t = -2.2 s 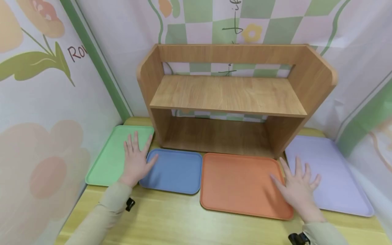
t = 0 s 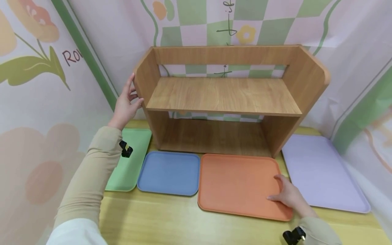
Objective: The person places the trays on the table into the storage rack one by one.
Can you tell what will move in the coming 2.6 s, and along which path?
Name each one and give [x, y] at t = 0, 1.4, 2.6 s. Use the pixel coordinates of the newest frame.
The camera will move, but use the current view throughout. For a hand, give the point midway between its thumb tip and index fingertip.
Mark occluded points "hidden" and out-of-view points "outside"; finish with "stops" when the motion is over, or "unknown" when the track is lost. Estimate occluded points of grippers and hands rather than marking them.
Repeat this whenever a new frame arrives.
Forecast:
orange tray: [243, 186] [246, 188] [249, 173]
right hand: [279, 186] [290, 186] [305, 175]

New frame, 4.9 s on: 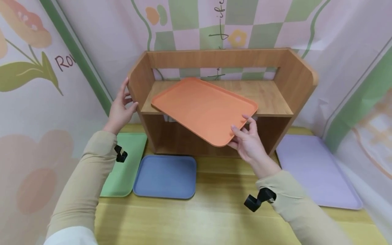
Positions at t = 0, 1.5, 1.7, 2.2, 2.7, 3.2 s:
orange tray: [204, 109] [192, 112] [190, 113] [186, 114] [182, 113] [180, 110]
right hand: [245, 120] [246, 119] [242, 122] [232, 128] [228, 127] [223, 124]

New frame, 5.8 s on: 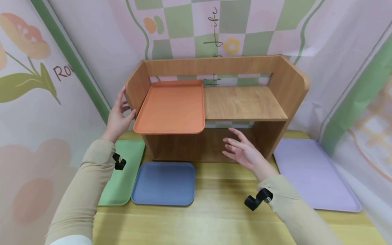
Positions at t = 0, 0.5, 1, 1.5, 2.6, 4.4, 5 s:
lavender tray: [314, 173] [314, 173] [314, 173] [314, 173] [314, 173] [308, 169] [307, 168]
right hand: [236, 133] [274, 159] [332, 179] unknown

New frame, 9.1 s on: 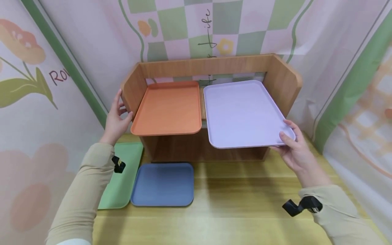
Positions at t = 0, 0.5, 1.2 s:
right hand: [291, 127] [288, 127] [287, 119]

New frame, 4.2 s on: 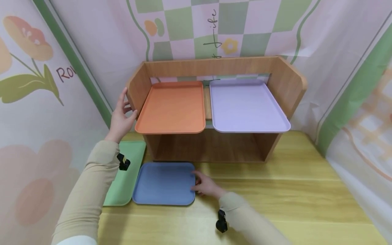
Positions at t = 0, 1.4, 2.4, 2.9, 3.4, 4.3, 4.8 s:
small blue tray: [165, 183] [178, 185] [198, 164] [195, 162] [193, 161] [190, 161] [183, 161]
right hand: [199, 181] [207, 184] [224, 172] [217, 173] [221, 168] [225, 168] [217, 171]

